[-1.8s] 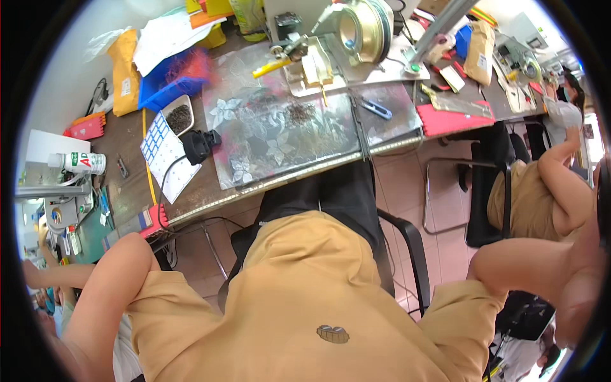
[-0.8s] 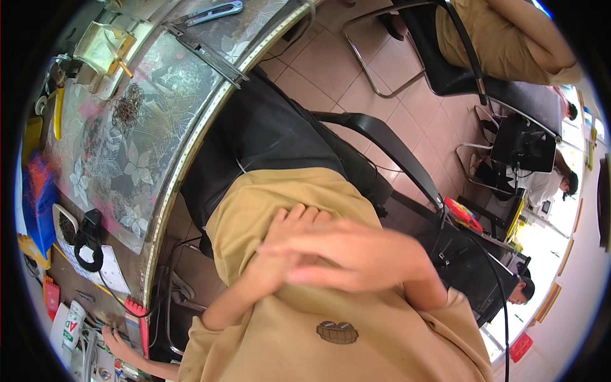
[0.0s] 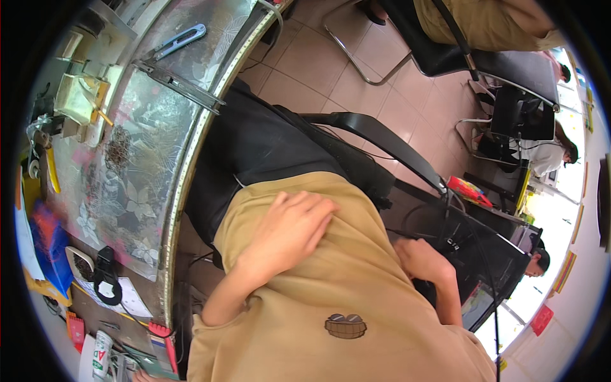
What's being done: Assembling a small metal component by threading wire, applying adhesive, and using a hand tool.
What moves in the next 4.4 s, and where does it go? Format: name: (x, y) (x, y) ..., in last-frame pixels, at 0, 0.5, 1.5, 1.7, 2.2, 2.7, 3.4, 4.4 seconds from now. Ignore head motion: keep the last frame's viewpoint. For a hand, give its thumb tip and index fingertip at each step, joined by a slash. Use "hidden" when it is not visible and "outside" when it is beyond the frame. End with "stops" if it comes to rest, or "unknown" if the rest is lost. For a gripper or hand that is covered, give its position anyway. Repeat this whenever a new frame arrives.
black wrist camera with strap: hidden hidden (375, 236) (419, 217) (296, 105) (283, 94) (233, 128) (251, 119)
left hand: (325, 214)/(333, 207) (322, 197)/(329, 193) (295, 185)/(299, 179) (274, 173)/(263, 145) (291, 230)/(191, 129) (224, 128)/(179, 58) (201, 144)/(183, 104) (213, 112)/(195, 85)
right hand: (398, 246)/(395, 245) (376, 192)/(378, 176) (395, 225)/(393, 220) (450, 207)/(447, 192) (354, 72)/(341, 44) (369, 25)/(320, 5) (268, 186)/(277, 145) (306, 222)/(273, 184)

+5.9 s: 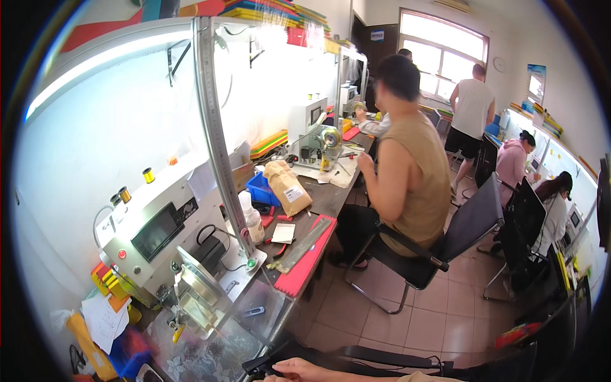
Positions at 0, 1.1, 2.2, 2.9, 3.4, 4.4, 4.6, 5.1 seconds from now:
black wrist camera with strap: (260, 367) (285, 356) (290, 362) (295, 359) (294, 366) outside outside hidden
left hand: outside outside/(300, 381) outside outside outside outside outside outside
right hand: (276, 367)/(275, 377) (302, 355)/(283, 352) (306, 367)/(279, 340) (315, 364)/(295, 349) (299, 373)/(285, 365) outside/(244, 347) (249, 377)/(245, 331) outside

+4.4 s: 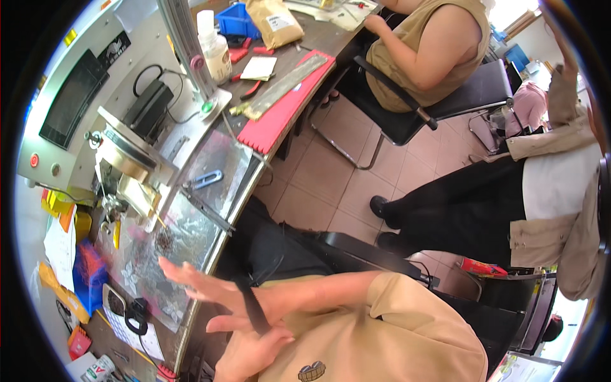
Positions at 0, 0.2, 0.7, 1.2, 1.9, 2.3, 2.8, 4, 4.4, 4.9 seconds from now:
black wrist camera with strap: (252, 306) (253, 305) hidden hidden (266, 279) (270, 278) (261, 281) (280, 305) (283, 289) (286, 274)
left hand: (288, 341)/(285, 336) (290, 337)/(287, 333) (283, 320)/(277, 314) (259, 305)/(252, 298) (302, 311)/(297, 310) (270, 323)/(263, 322) (287, 320)/(280, 318) (253, 319)/(254, 300) (266, 310)/(254, 284) (280, 301)/(274, 290)
right hand: (212, 333)/(179, 269) (197, 315)/(185, 230) (220, 298)/(200, 298) (207, 276)/(191, 272) (163, 252)/(143, 218) (203, 317)/(197, 309) (182, 311)/(176, 308) (136, 283)/(119, 281) (164, 297)/(165, 298) (184, 297)/(187, 296)

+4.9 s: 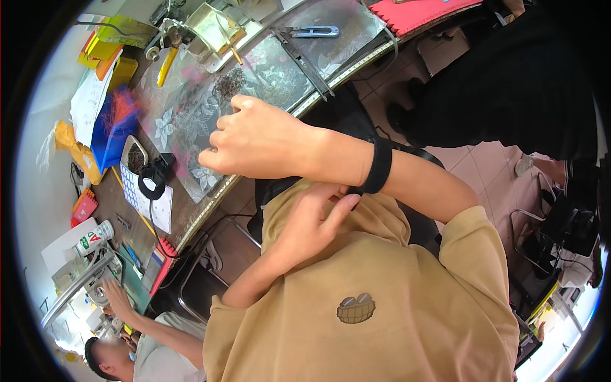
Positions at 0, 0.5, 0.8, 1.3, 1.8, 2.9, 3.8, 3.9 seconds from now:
black wrist camera with strap: (374, 170) (364, 162) (352, 163) (350, 164) (350, 164) (345, 165) (392, 191) (395, 189)
left hand: (351, 199)/(345, 183) (352, 227)/(348, 238) (338, 185)/(345, 204) (343, 202)/(343, 222) (339, 199)/(337, 217) (332, 196)/(331, 179) (355, 173)/(346, 158) (338, 171)/(334, 157)
right hand: (230, 155)/(235, 154) (249, 132)/(250, 132) (243, 135)/(239, 133) (238, 137)/(238, 135) (225, 133)/(224, 131) (228, 150)/(233, 147) (267, 196)/(260, 186) (271, 197)/(262, 187)

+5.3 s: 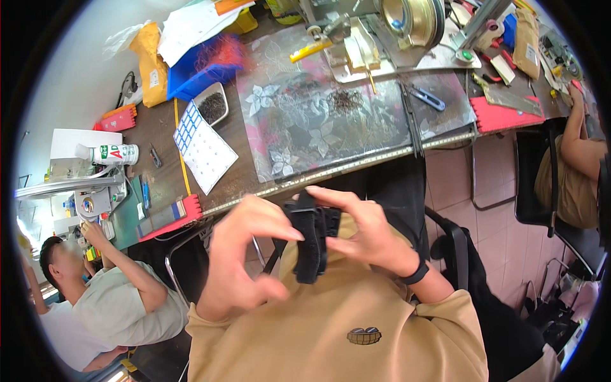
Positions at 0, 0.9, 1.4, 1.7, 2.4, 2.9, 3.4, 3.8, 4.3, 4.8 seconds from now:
black wrist camera with strap: (416, 271) (410, 274) (413, 276) (412, 273) (412, 281) (407, 285) (406, 284) (405, 283) (403, 282) (392, 261)
black wrist camera with strap: (313, 234) (315, 247) (304, 260) (304, 272) (313, 262) (291, 269) (316, 249) (320, 230) (306, 237) (328, 261)
left hand: (301, 272)/(290, 232) (288, 294)/(324, 263) (273, 287)/(299, 244) (268, 293)/(291, 248) (342, 277)/(359, 229) (382, 244)/(395, 198) (420, 273)/(429, 264) (445, 251)/(449, 242) (468, 228)/(462, 223) (450, 291)/(448, 288)
right hand: (320, 239)/(315, 180) (324, 258)/(326, 229) (317, 273)/(323, 244) (320, 289)/(322, 260) (324, 287)/(315, 253) (317, 300)/(301, 269) unknown

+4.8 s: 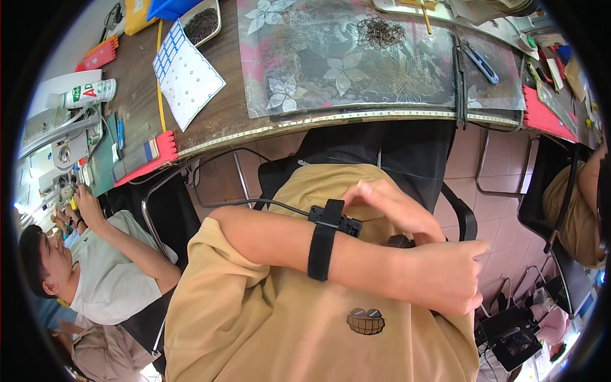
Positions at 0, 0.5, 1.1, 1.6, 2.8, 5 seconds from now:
black wrist camera with strap: (403, 243) (457, 255) (466, 263) (459, 284) (456, 260) (562, 323)
black wrist camera with strap: (328, 232) (334, 241) (336, 239) (336, 235) (303, 286) (226, 252)
left hand: (454, 290)/(453, 287) (436, 298)/(438, 297) (426, 309)/(435, 308) (407, 306)/(421, 301) (195, 301)/(199, 297) (284, 152)/(287, 142)
right hand: (353, 192)/(338, 205) (337, 230)/(348, 212) (345, 219)/(359, 207) (352, 288)/(335, 260) (329, 288)/(303, 271) unknown

